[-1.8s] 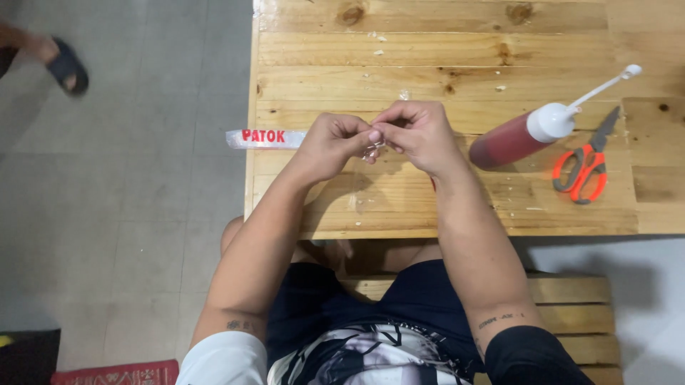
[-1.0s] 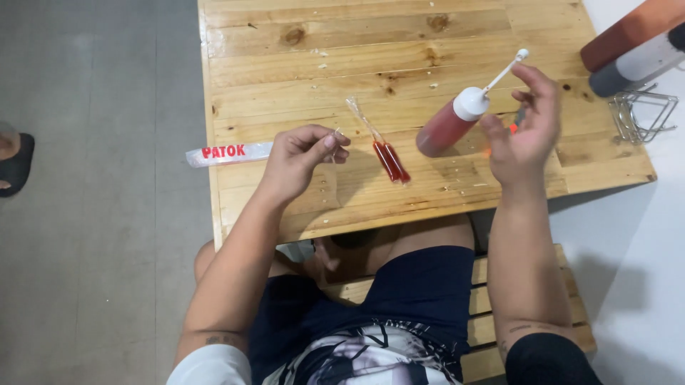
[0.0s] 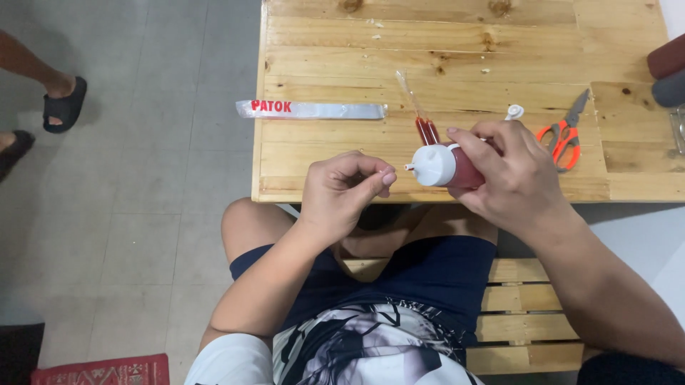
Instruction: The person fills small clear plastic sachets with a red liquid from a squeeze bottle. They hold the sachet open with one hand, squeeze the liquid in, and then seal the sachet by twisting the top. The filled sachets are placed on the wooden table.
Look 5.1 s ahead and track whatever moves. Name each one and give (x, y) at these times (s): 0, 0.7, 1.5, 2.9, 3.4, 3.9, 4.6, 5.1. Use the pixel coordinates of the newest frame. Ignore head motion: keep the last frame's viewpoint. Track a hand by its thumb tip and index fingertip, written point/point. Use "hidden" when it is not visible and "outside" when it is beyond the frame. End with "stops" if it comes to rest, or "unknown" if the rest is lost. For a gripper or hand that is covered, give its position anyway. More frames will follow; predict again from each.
squeeze bottle of red liquid with white cap: (467, 167) (465, 163) (469, 161) (523, 117) (519, 110) (507, 121) (517, 124) (510, 130)
small clear plastic sachet: (381, 177) (380, 180) (372, 215) (404, 193) (400, 211) (402, 240) (392, 230) (393, 235)
left hand: (391, 175)/(388, 174) (394, 181)/(393, 173) (372, 175)/(392, 174) (408, 195)/(406, 188) (408, 191)/(412, 182) (404, 202)/(413, 203) (407, 205)/(412, 205) (401, 215)/(410, 211)
right hand: (448, 163)/(452, 130) (486, 166)/(461, 131) (495, 168)/(465, 130) (466, 147)/(436, 132) (466, 146)/(431, 144) (453, 157)/(427, 159) (455, 155)/(433, 153) (442, 177)/(429, 162)

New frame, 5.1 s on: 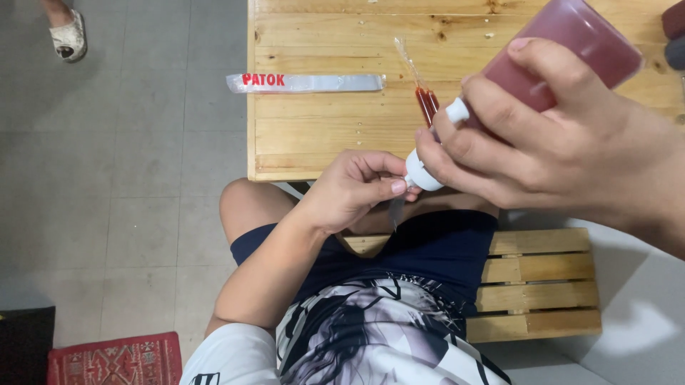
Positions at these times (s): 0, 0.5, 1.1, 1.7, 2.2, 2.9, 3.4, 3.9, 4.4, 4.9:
squeeze bottle of red liquid with white cap: (527, 88) (522, 92) (519, 99) (521, 101) (518, 105) (510, 107) (502, 120) (492, 118) (493, 122) (497, 117)
small clear plastic sachet: (397, 209) (403, 216) (399, 225) (412, 203) (411, 204) (410, 203) (395, 221) (386, 220) (386, 217) (389, 213)
left hand: (406, 188)/(415, 183) (407, 188)/(423, 186) (414, 190)/(418, 193) (414, 191)/(417, 201) (411, 193)/(415, 197) (412, 191)/(414, 195) (399, 205)/(411, 207) (404, 192)/(407, 206) (404, 195)/(413, 203) (407, 192)/(414, 191)
right hand: (450, 144)/(436, 128) (445, 153)/(432, 137) (452, 152)/(427, 140) (436, 149)/(435, 133) (425, 160)/(427, 138) (420, 163)/(423, 144) (425, 149)/(426, 153) (421, 156)/(418, 147) (425, 167)/(417, 142) (437, 151)/(439, 141)

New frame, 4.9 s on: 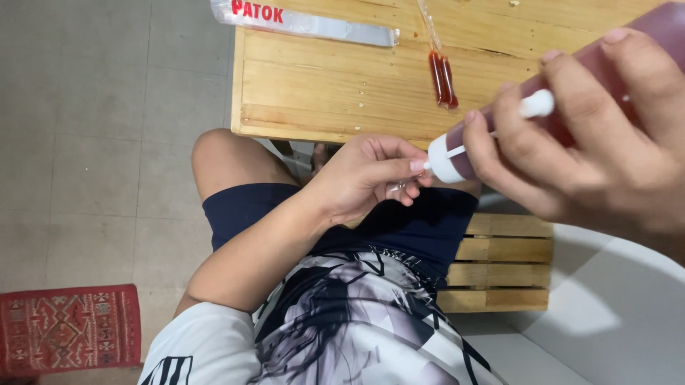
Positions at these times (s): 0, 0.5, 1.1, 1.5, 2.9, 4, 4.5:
squeeze bottle of red liquid with white cap: (573, 94) (538, 129) (534, 133) (532, 133) (533, 128) (539, 127) (540, 127)
small clear plastic sachet: (399, 187) (425, 175) (411, 180) (409, 179) (425, 178) (436, 176) (434, 178)
left hand: (424, 167)/(430, 167) (430, 164)/(441, 164) (434, 165)/(443, 166) (433, 165)/(440, 165) (436, 167)/(442, 167) (438, 170)/(446, 168) (439, 170)/(449, 168)
right hand: (487, 126)/(490, 114) (456, 154)/(510, 117) (491, 149)/(511, 114) (469, 153)/(516, 116) (475, 157)/(504, 120) (513, 124)/(508, 119) (522, 121)/(508, 118)

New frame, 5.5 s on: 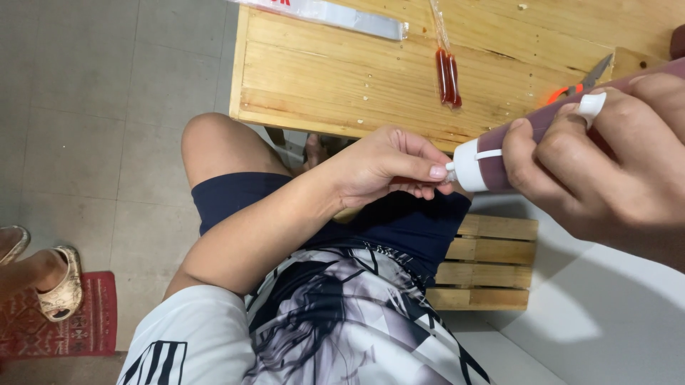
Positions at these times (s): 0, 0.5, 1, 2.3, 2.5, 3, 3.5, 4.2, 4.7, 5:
squeeze bottle of red liquid with white cap: (567, 130) (572, 131) (576, 136) (554, 81) (563, 79) stops
small clear plastic sachet: (445, 179) (439, 170) (444, 166) (434, 132) (438, 128) (434, 166) (443, 172) (449, 155) (385, 136) (379, 134)
left hand: (445, 173)/(454, 174) (433, 172)/(442, 165) (439, 174)/(451, 175) (425, 128)/(429, 135) (433, 130)/(434, 131) (427, 175)/(435, 163) (437, 181)/(422, 179) (436, 174)/(430, 165) (398, 138)/(389, 141) (397, 136)/(389, 140)
right hand: (523, 139)/(531, 125) (495, 162)/(541, 117) (510, 123)/(548, 108) (526, 74)/(588, 55) (560, 135)/(616, 124) (435, 149)/(442, 181) (468, 144)/(462, 178) (503, 122)/(471, 153) (417, 162)/(385, 186) (408, 166)/(382, 166)

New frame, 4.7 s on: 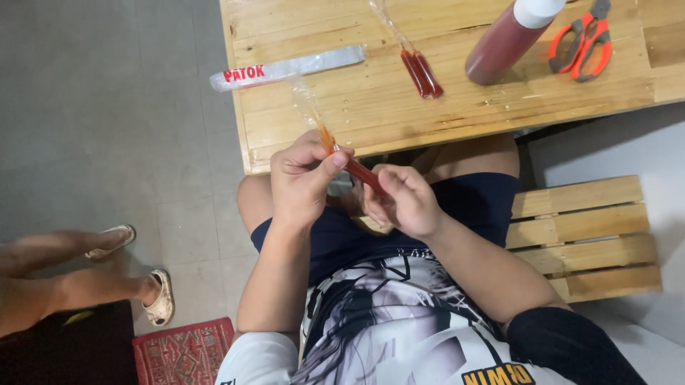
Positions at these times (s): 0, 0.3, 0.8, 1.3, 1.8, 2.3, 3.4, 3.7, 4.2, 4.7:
small clear plastic sachet: (341, 157) (336, 157) (336, 154) (356, 165) (358, 190) (367, 160) (385, 207) (382, 207) (363, 212) (372, 223)
left hand: (349, 155)/(345, 160) (343, 155)/(342, 160) (341, 151)/(341, 159) (368, 185)/(354, 183) (351, 199)/(348, 196) (353, 162)/(351, 155) (381, 208)/(377, 206) (377, 206)/(372, 205) (363, 194)/(363, 194) (381, 212)/(378, 203)
right hand: (380, 169)/(363, 198) (373, 175)/(360, 180) (361, 181)/(360, 172) (368, 190)/(356, 156) (384, 179)/(387, 179) (353, 189)/(360, 214) (384, 209)/(405, 189) (378, 207)/(404, 197) (362, 201)/(390, 213) (378, 202)/(394, 212)

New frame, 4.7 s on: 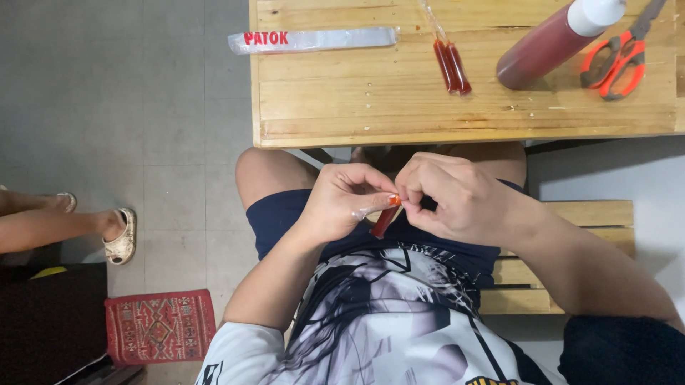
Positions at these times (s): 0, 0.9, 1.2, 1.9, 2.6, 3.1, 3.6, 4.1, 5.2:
small clear plastic sachet: (389, 213) (391, 194) (397, 183) (388, 199) (410, 194) (415, 139) (427, 113) (440, 61) (455, 53)
left hand: (397, 203)/(396, 193) (387, 183)/(392, 184) (393, 188)/(394, 190) (390, 178)/(391, 191) (420, 191)/(417, 198) (410, 124)/(420, 141) (429, 111)/(432, 114) (448, 31)/(430, 23) (305, 210)/(466, 135)
right hand: (400, 192)/(419, 204) (396, 174)/(389, 173) (406, 160)/(404, 160) (427, 161)/(424, 157) (454, 143)/(452, 141) (450, 86)/(451, 88) (439, 43)/(441, 41) (495, 94)/(496, 80) (477, 107)/(482, 93)

